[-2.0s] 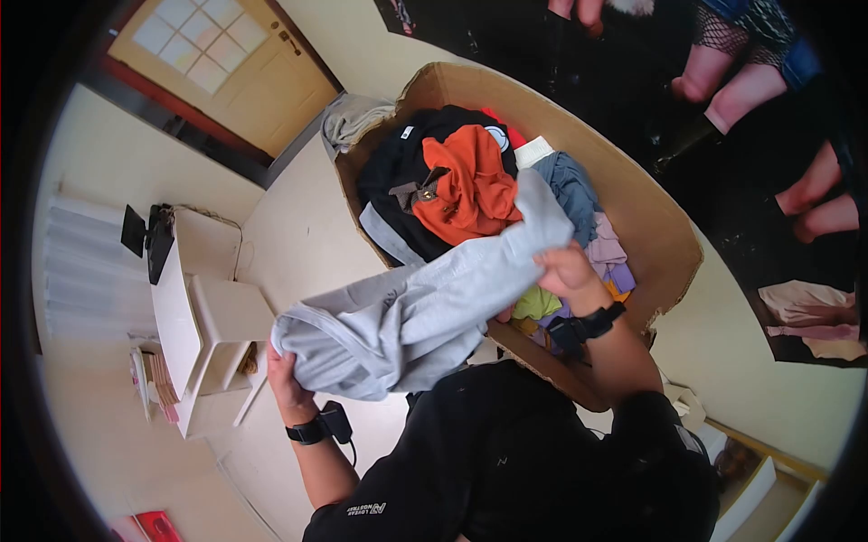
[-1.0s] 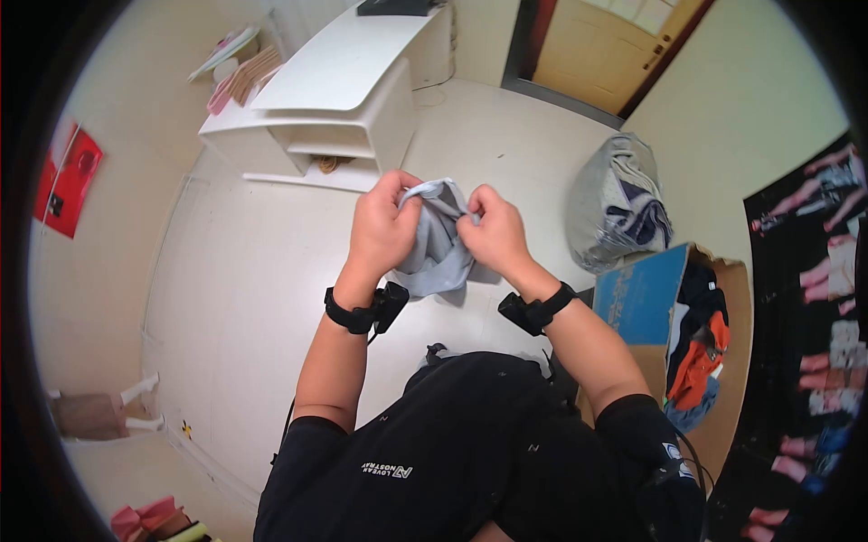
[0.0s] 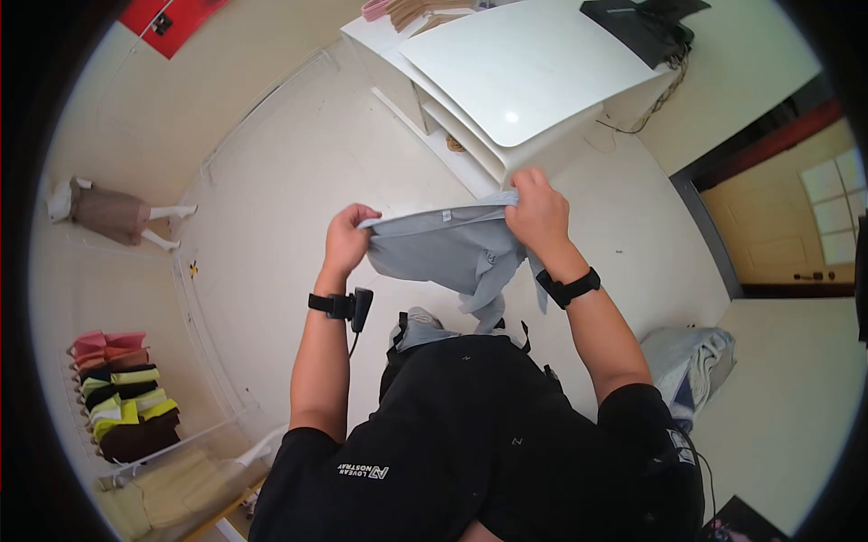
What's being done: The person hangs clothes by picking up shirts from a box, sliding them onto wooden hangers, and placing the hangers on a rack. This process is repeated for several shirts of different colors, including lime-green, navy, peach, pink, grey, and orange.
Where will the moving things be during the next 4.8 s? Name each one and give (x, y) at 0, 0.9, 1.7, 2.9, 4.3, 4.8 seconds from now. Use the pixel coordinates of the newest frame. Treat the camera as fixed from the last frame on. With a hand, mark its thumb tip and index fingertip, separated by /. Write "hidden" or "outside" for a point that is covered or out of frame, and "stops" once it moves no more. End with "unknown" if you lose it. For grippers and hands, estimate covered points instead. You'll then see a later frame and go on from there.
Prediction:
light grey T-shirt: (448, 253) (313, 95) (307, 53) (273, 44) (157, 171) (149, 176)
wooden hanger: hidden outside (428, 8) outside (105, 117) (120, 135)
left hand: (368, 229)/(377, 222) (267, 109)/(265, 106) (265, 66)/(265, 62) (248, 53)/(248, 49) (139, 173)/(135, 173) (122, 210)/(117, 215)
right hand: (515, 199)/(515, 188) (363, 87)/(368, 88) (430, 23)/(438, 19) outside (130, 128)/(120, 135) (150, 152)/(147, 162)

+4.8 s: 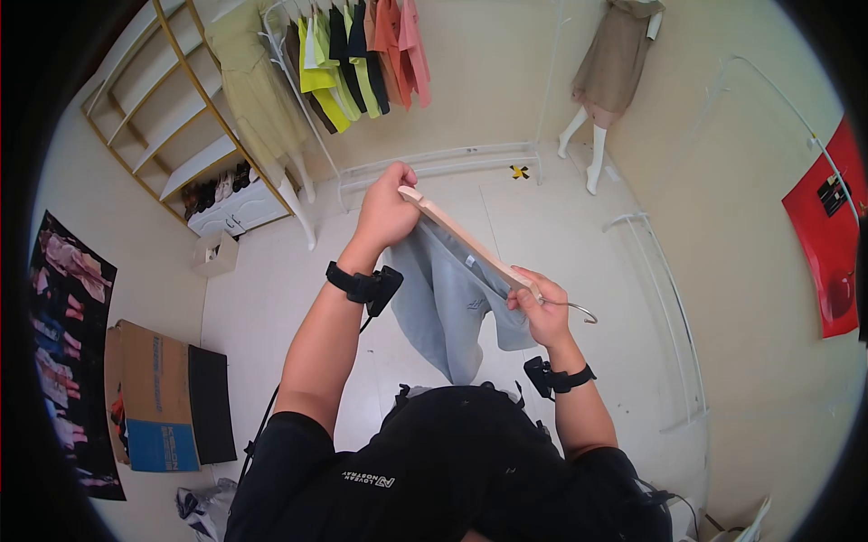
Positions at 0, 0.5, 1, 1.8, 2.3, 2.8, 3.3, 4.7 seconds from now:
light grey T-shirt: (448, 298) (494, 241) (446, 173) (467, 131) (518, 111) (521, 82) (494, 86) (482, 80)
wooden hanger: (515, 278) (550, 210) (471, 133) (494, 63) (554, 50) (538, 38) (516, 32) (474, 18)
left hand: (416, 200)/(410, 184) (445, 174)/(445, 164) (421, 117)/(424, 108) (447, 116)/(458, 119) (498, 103)/(492, 117) (476, 59)/(471, 61) (443, 84)/(441, 84) (446, 65)/(432, 68)
right hand: (520, 293)/(513, 271) (556, 247)/(549, 237) (507, 173)/(506, 172) (514, 109)/(512, 110) (565, 93)/(561, 93) (549, 81)/(546, 80) (533, 72)/(532, 71) (546, 73)/(549, 66)

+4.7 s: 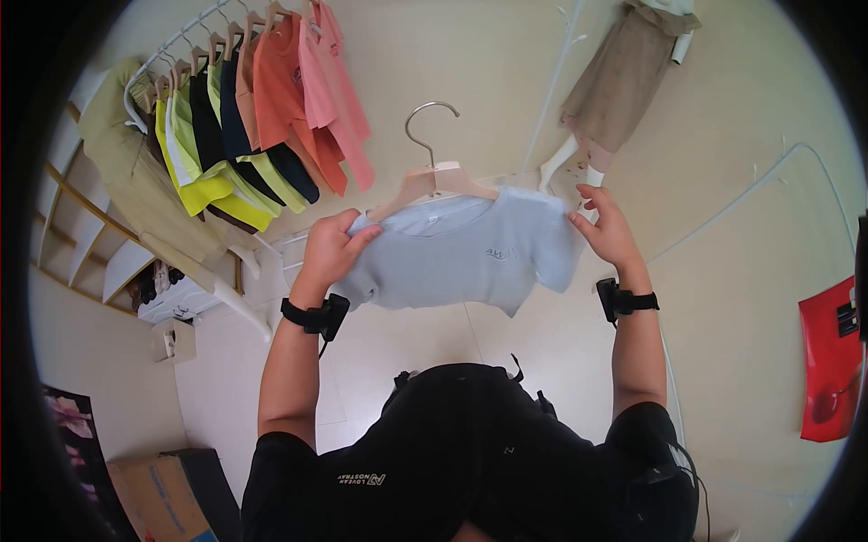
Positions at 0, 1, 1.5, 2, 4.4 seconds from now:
light grey T-shirt: (454, 257) (402, 155) (351, 60) (362, 46) hidden
wooden hanger: (437, 183) (383, 51) outside outside hidden
left hand: (380, 230)/(354, 235) (357, 107)/(352, 114) (314, 10)/(306, 19) (329, 51)/(313, 51) (366, 482)/(371, 480)
right hand: (571, 218)/(577, 197) (572, 315)/(572, 313) (551, 245)/(550, 243) (543, 201)/(541, 202) (231, 411)/(234, 408)

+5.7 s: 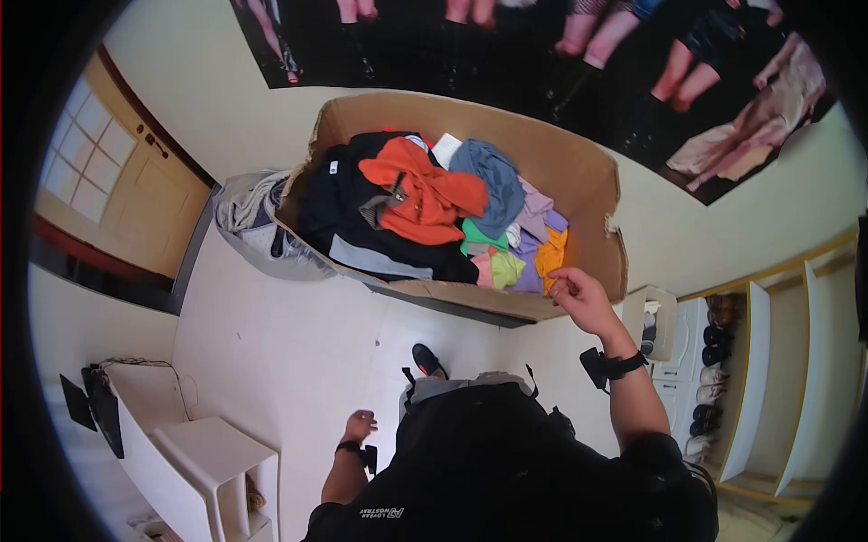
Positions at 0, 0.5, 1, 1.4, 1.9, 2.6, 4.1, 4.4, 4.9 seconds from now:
orange shirt with checked collar: (420, 192) (398, 170) (383, 390) (335, 523) outside outside outside outside outside
left hand: (370, 413)/(372, 415) (353, 382)/(355, 378) (368, 440)/(341, 414) (339, 541)/(306, 531) outside outside outside outside unknown
right hand: (552, 293)/(548, 278) (399, 174)/(400, 150) (435, 412)/(398, 391) (325, 510)/(297, 505) outside outside outside outside outside

